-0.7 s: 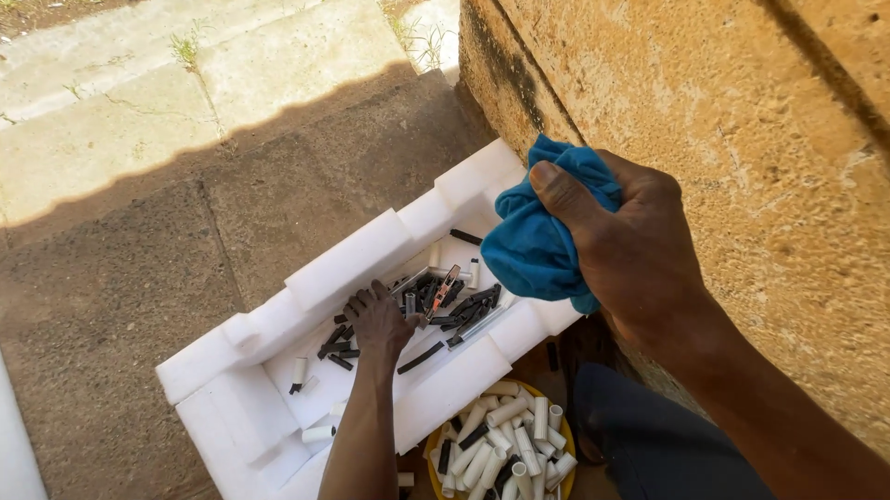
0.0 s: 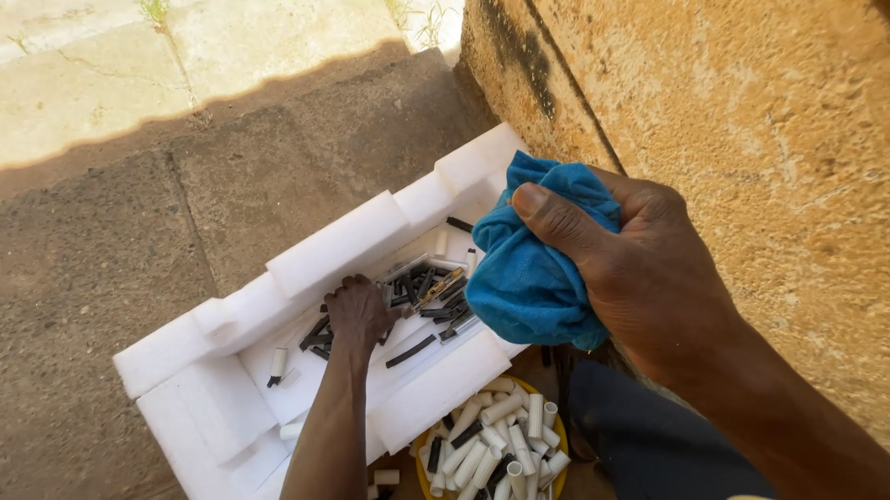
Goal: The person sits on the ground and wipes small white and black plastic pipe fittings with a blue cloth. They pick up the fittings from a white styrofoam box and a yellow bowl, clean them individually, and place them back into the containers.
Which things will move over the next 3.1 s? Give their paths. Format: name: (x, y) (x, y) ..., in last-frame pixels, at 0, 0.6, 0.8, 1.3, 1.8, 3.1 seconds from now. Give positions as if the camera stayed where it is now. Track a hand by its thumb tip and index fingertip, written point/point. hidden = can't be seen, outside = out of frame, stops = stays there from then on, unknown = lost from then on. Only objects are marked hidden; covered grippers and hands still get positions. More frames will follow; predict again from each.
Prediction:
blue cloth: (535, 257) (499, 289) (492, 298) (380, 396) (395, 432) (433, 432)
bunch of black fittings and clear tubes: (389, 299) (386, 323) (348, 352) (304, 432) (317, 437) (344, 449)
left hand: (413, 315)/(364, 298) (385, 337)/(390, 334) (361, 358)/(356, 363) (298, 363)/(317, 375) (330, 373)/(340, 369) (358, 378)/(362, 402)
right hand: (527, 204)/(509, 172) (475, 244)/(470, 252) (467, 245)/(467, 258) (312, 362)/(342, 360) (305, 429)/(324, 396) (353, 414)/(376, 422)

